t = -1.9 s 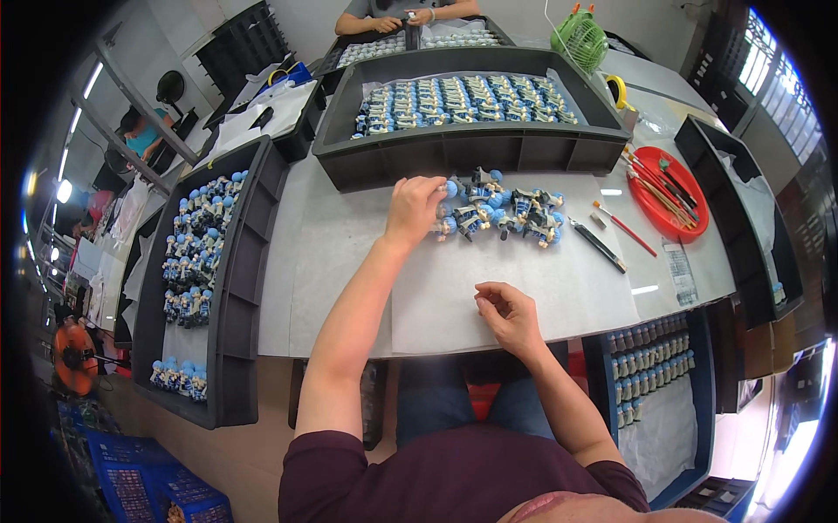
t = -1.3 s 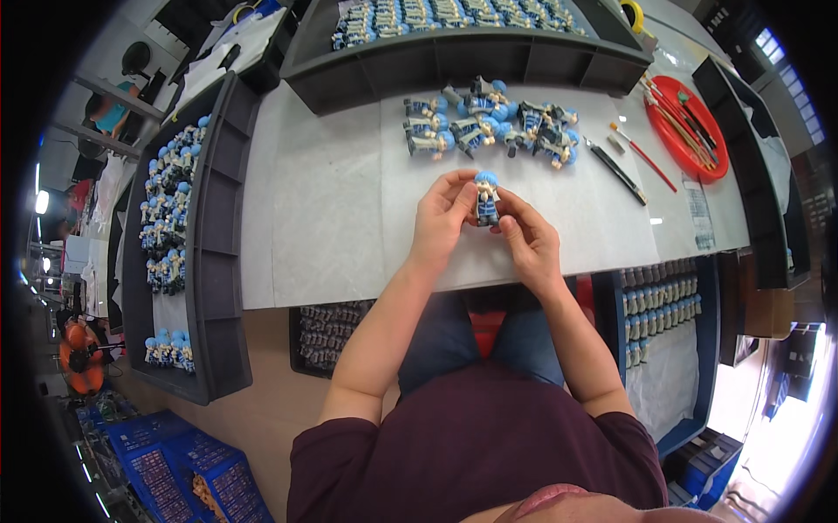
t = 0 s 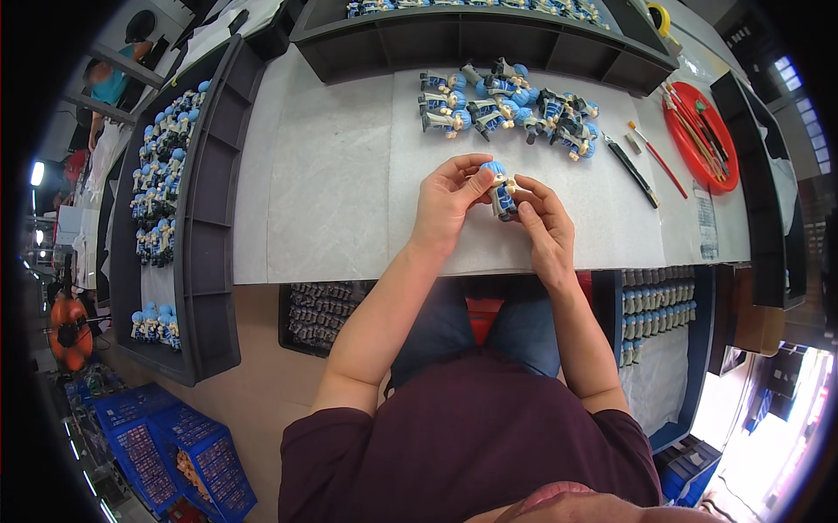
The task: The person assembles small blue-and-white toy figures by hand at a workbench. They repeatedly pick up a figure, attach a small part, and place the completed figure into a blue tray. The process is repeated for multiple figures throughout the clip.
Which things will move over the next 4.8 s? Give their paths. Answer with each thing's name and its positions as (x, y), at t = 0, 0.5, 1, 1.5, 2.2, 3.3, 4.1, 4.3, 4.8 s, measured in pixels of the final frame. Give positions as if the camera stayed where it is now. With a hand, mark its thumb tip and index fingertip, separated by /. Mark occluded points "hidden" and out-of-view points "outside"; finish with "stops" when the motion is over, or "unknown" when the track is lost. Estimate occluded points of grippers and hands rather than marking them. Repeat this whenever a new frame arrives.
left hand: (487, 170)/(490, 160) (484, 166)/(491, 158) (491, 168)/(494, 157) (489, 167)/(498, 164) (476, 160)/(491, 165) (493, 180)/(495, 154) (497, 186)/(500, 155) (498, 189)/(504, 159) (497, 195)/(495, 155)
right hand: (523, 203)/(517, 179) (524, 202)/(519, 178) (511, 211)/(534, 174) (530, 197)/(516, 190) (519, 208)/(514, 195) (515, 209)/(542, 170) (515, 209)/(539, 172) stops

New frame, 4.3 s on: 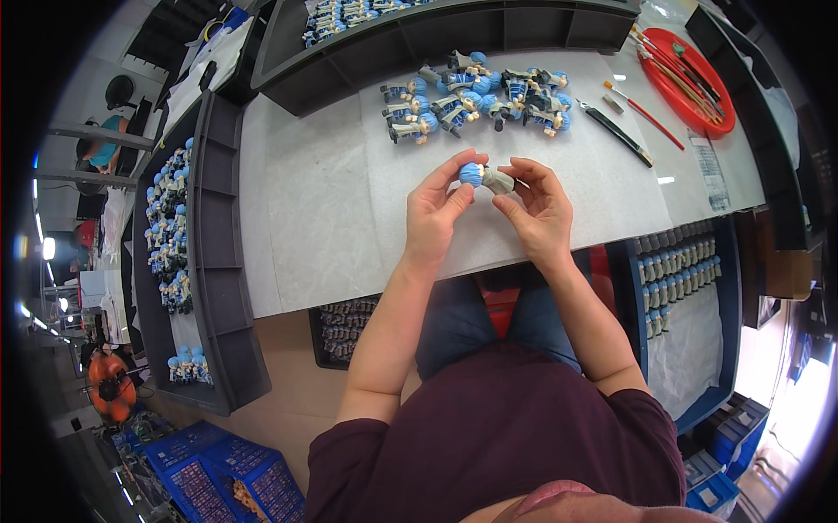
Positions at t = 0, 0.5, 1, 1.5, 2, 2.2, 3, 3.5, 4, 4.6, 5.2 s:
blue-haired toy figure: (486, 178) (486, 181) (486, 181) (465, 182) (681, 313) (669, 317) hidden hidden hidden hidden hidden
blue-haired toy figure: (465, 111) (465, 111) (465, 111) (465, 111) (465, 111) (465, 111) (465, 111) (465, 111) (465, 111) (477, 175) (503, 196)
blue-haired toy figure: (414, 128) (414, 128) (414, 128) (414, 128) (414, 128) (414, 128) (410, 128) (408, 128) (418, 132) (428, 161) (428, 161)
left hand: (472, 184)/(474, 153) (474, 191)/(463, 151) (475, 191)/(461, 152) (439, 176)/(436, 151) (448, 177)/(452, 157) (443, 172)/(446, 153) (493, 207)/(493, 184) (434, 148)/(431, 122) (459, 142)/(446, 109) (487, 185)/(486, 154) (498, 207)/(489, 184)
right hand: (496, 200)/(512, 160) (496, 201)/(508, 159) (496, 200)/(506, 161) (492, 197)/(499, 176) (680, 320)/(685, 321) (666, 322)/(671, 324) (678, 238)/(695, 230) (494, 189)/(491, 169) (495, 191)/(491, 175) (541, 162)/(541, 148) (615, 106)/(604, 94)

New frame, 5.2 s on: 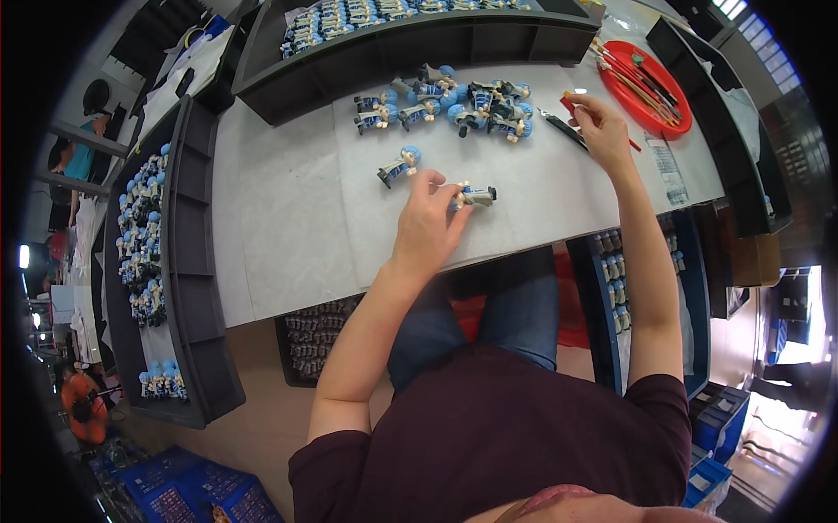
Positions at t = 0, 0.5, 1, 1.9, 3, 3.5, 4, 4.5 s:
blue-haired toy figure: (471, 197) (485, 206) stops
small red and gray block: (568, 103) (503, 192) (496, 193) (496, 200) (489, 203) (498, 199) (495, 198) (518, 169)
left hand: (467, 208)/(458, 187) (498, 228)/(477, 196) stops
right hand: (576, 113)/(566, 102) (508, 191)/(509, 184) (501, 192)/(505, 185) (500, 197)/(515, 197) (498, 196)/(518, 198) (503, 196)/(527, 201) (498, 197)/(522, 202) (524, 168)/(544, 172)

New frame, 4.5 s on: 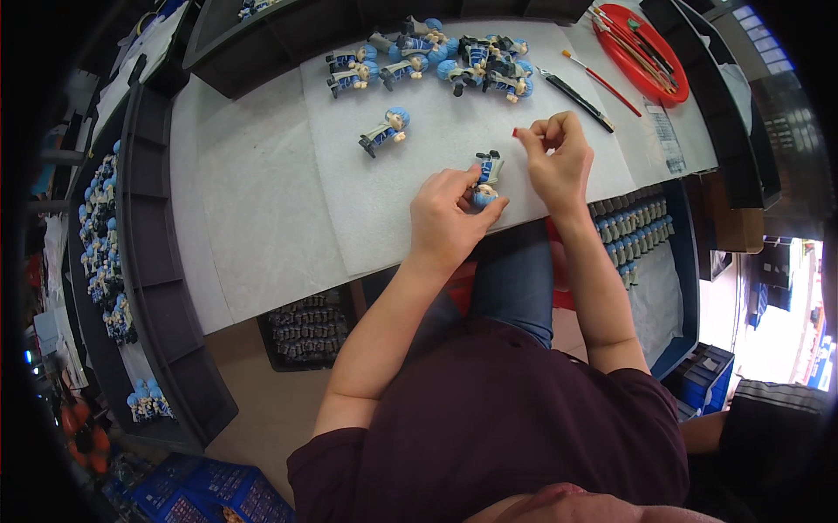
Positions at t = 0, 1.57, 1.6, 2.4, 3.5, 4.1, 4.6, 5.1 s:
blue-haired toy figure: (486, 179) (477, 186) (477, 187) (484, 186) (474, 187) (657, 237) (631, 267) hidden
small red and gray block: (517, 132) (571, 75) stops
left hand: (499, 202)/(478, 168) (458, 178)/(460, 151) (458, 178)/(460, 151) (459, 176)/(461, 155) (453, 185)/(459, 151) (433, 189)/(437, 159) (428, 188)/(433, 162) (443, 169)/(449, 152)
right hand: (524, 130)/(547, 136) (491, 218)/(495, 178) (491, 219)/(495, 178) (491, 216)/(510, 177) (487, 219)/(501, 181) (652, 245)/(659, 242) (631, 268)/(635, 269) (659, 234)/(669, 229)

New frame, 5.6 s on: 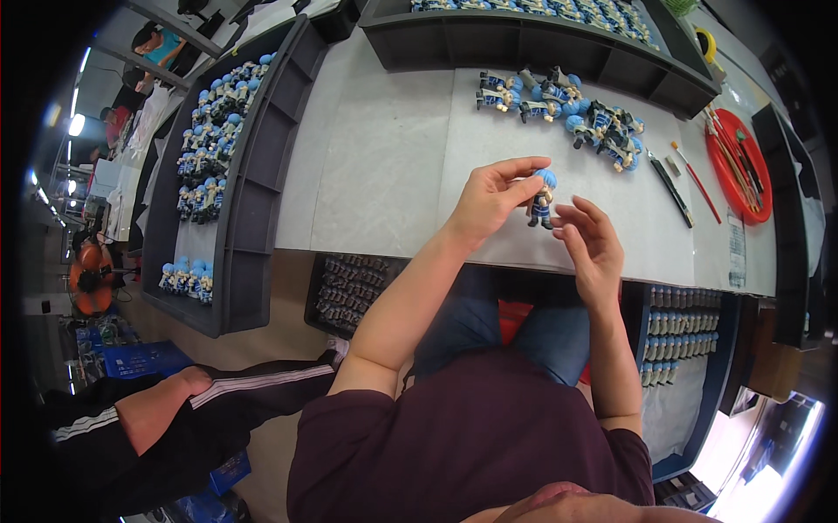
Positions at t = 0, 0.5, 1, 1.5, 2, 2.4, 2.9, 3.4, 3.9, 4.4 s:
blue-haired toy figure: (542, 197) (530, 203) (531, 202) (538, 204) (537, 205) (534, 207) (545, 218) (543, 213) stops
small red and gray block: (672, 166) (672, 166) (672, 166) (672, 166) (672, 166) (672, 166) (672, 166) (664, 157) (590, 218) (565, 224)
left hand: (535, 176)/(546, 162) (514, 180)/(524, 170) (515, 181)/(522, 172) (520, 185)/(528, 175) (528, 188)/(526, 181) (529, 188)/(529, 181) (539, 208)/(540, 187) (541, 220)/(541, 189) stops
right hand: (569, 229)/(573, 203) (552, 218)/(540, 203) (542, 223)/(541, 201) (536, 230)/(551, 198) (543, 224)/(553, 198) (549, 221)/(554, 193) (672, 188)/(682, 174) (661, 169)/(660, 153) (583, 227)/(586, 215) (573, 226)/(572, 215)

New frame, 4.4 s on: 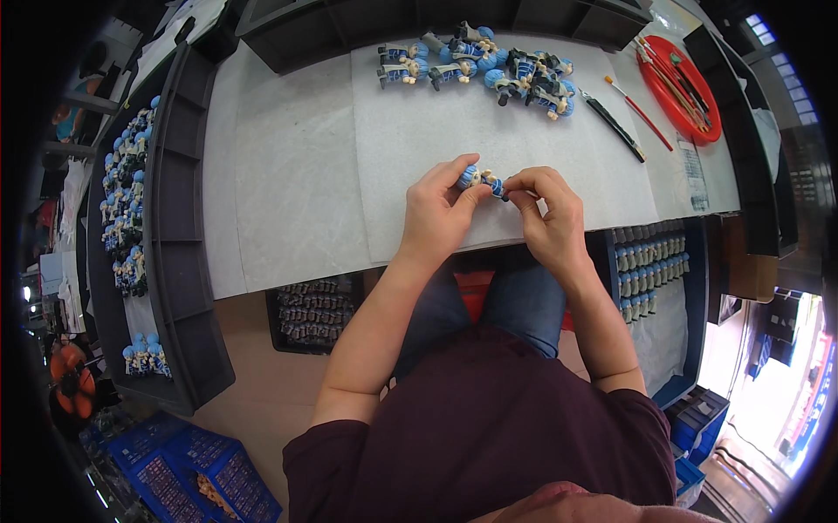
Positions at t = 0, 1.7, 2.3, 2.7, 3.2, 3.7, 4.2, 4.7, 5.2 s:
small red and gray block: (508, 191) (504, 182) (499, 182) (563, 133) (616, 96) stops
left hand: (483, 190)/(477, 158) (480, 185)/(476, 161) (481, 185)/(476, 161) (469, 175)/(470, 152) (444, 163)/(465, 157) (451, 174)/(463, 153) (453, 171)/(461, 153) (465, 184)/(460, 149) (460, 192)/(460, 151)
right hand: (517, 191)/(513, 180) (508, 185)/(521, 175) (509, 182)/(523, 175) (608, 108)/(626, 105) (588, 98)/(579, 111) (497, 197)/(505, 166) (499, 199)/(511, 164) (522, 202)/(526, 150) (510, 204)/(518, 155)

